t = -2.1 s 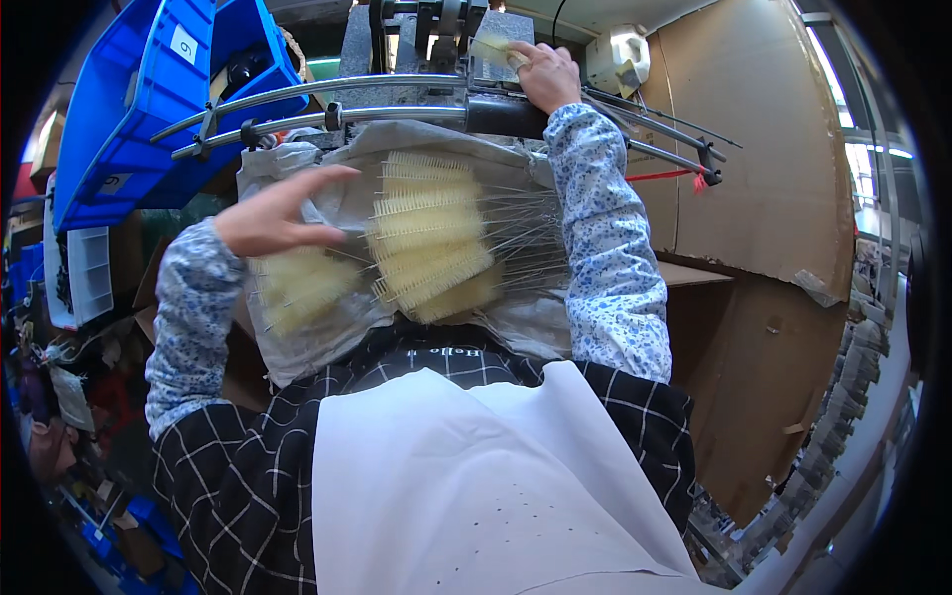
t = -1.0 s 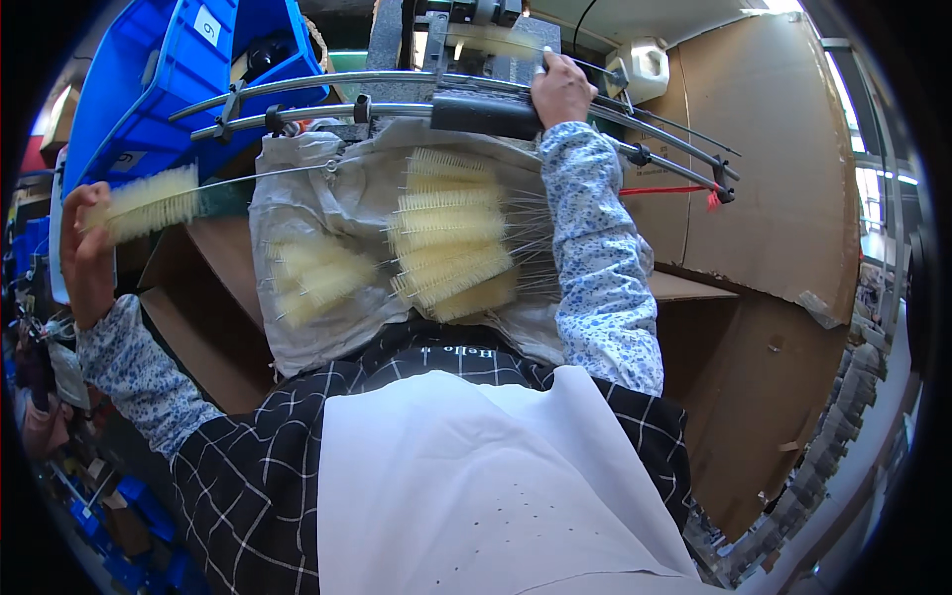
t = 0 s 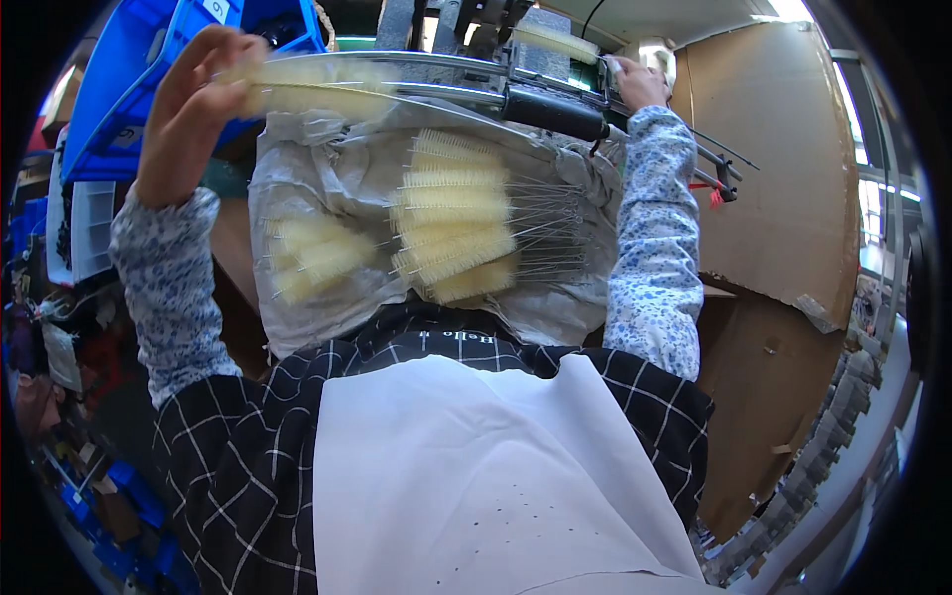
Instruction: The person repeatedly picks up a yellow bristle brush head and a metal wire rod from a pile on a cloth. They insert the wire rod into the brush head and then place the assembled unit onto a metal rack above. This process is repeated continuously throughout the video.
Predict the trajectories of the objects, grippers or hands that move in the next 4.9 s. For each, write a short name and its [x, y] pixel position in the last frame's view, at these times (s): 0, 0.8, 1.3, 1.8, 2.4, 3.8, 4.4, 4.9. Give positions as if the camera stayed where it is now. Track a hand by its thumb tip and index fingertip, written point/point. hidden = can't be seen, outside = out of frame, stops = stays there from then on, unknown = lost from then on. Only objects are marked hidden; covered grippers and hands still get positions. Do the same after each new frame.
yellow bristle brush with wire handle: [558, 42] [455, 140] [455, 140] [455, 140] [455, 140] [455, 140] [455, 140] hidden
yellow bristle brush with wire handle: [317, 89] [541, 50] [537, 47] [535, 48] [543, 42] [513, 32] [576, 58] [462, 141]
yellow bristle brush with wire handle: hidden hidden [324, 233] [189, 215] [181, 184] [156, 177] [325, 122] [542, 44]
sliding carriage with black grip: [553, 112] [542, 112] [542, 112] [542, 112] [542, 112] [508, 103] [551, 111] [551, 111]
left hand: [225, 86]/[242, 46] [335, 298]/[357, 236] [290, 249]/[300, 219] [144, 238]/[139, 208] [96, 225]/[93, 186] [71, 211]/[77, 168] [240, 101]/[246, 62] [334, 200]/[335, 137]
right hand: [619, 65]/[621, 60] [570, 70]/[564, 50] [563, 65]/[559, 48] [561, 66]/[555, 48] [576, 62]/[586, 37] [567, 65]/[572, 50] [645, 96]/[636, 90] [560, 74]/[556, 55]

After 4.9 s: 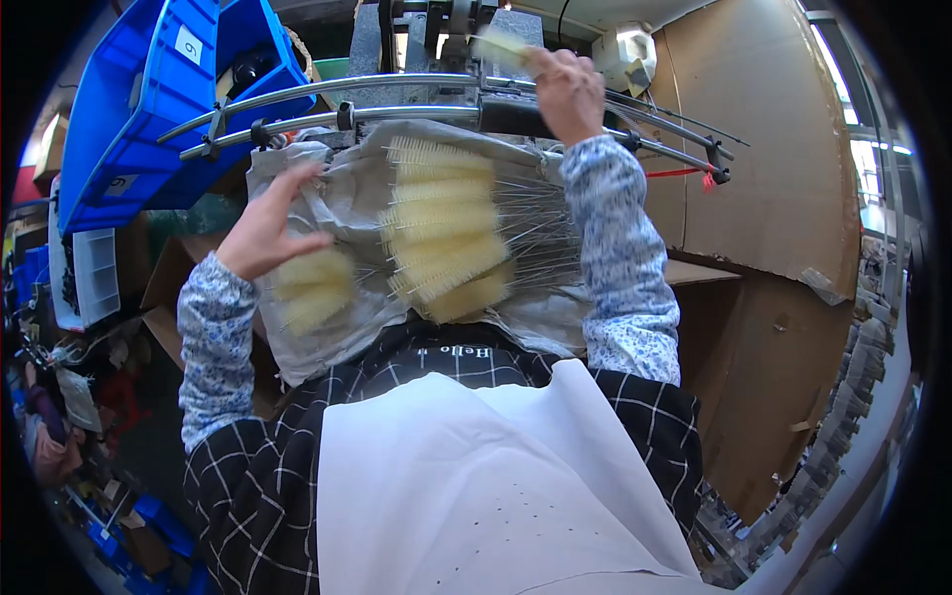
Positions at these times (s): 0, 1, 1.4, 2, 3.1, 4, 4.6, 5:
yellow bristle brush with wire handle: [507, 51] [520, 44] [498, 40] [435, 33] [445, 161] stops
yellow bristle brush with wire handle: hidden [316, 241] [237, 216] [158, 199] [435, 136] [507, 51] [519, 46] [499, 42]
yellow bristle brush with wire handle: hidden hidden hidden hidden hidden [275, 227] [204, 216] [155, 201]
sliding carriage with black grip: [521, 116] [524, 116] [499, 113] [427, 111] [522, 117] [522, 117] [523, 118] [500, 115]
left hand: [323, 232]/[316, 171] [297, 234]/[292, 216] [195, 210]/[193, 182] [93, 217]/[92, 185] [401, 158]/[389, 106] [247, 234]/[244, 210] [153, 240]/[147, 203] [101, 245]/[97, 210]
right hand: [530, 78]/[524, 59] [567, 71]/[585, 46] [548, 67]/[552, 49] [487, 60]/[491, 44] [475, 143]/[466, 115] [537, 67]/[528, 50] [565, 72]/[582, 47] [549, 70]/[555, 49]

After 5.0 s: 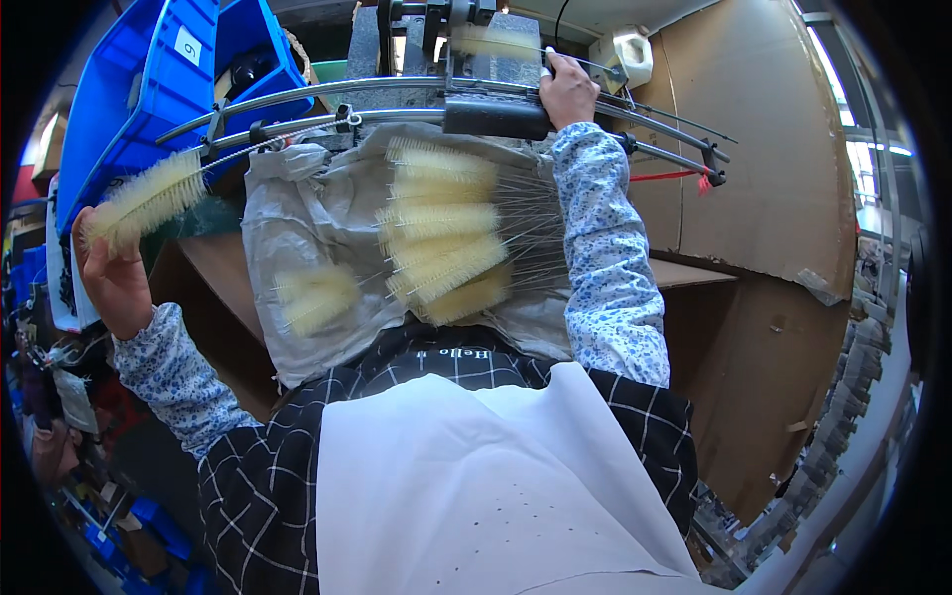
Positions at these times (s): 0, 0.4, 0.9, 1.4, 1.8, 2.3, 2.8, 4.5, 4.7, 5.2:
yellow bristle brush with wire handle: [495, 43] [420, 33] [517, 45] [526, 69] [442, 162] [442, 162] [442, 162] hidden hidden hidden
yellow bristle brush with wire handle: [149, 201] [163, 179] [168, 178] [390, 126] [472, 80] [500, 50] [508, 43] [537, 50] [522, 130] [442, 161]
yellow bristle brush with wire handle: hidden hidden hidden hidden hidden hidden [236, 252] [280, 188] [382, 163] [519, 54]
sliding carriage with black grip: [495, 116] [405, 112] [516, 116] stops
left hand: [94, 245]/[91, 210] [99, 226]/[94, 183] [105, 230]/[99, 186] [289, 141]/[304, 95] [353, 220]/[342, 159] [314, 318]/[321, 275] [215, 255]/[208, 224] [192, 173]/[190, 134] [301, 148]/[294, 103] [307, 280]/[296, 224]
right hand: [545, 72]/[551, 50] [476, 58]/[481, 39] [562, 70]/[563, 58] [612, 103]/[597, 90] [499, 107]/[489, 87] [528, 67]/[520, 47] [543, 61]/[548, 31] [611, 67]/[601, 60] [611, 124]/[589, 111] [545, 74]/[537, 53]

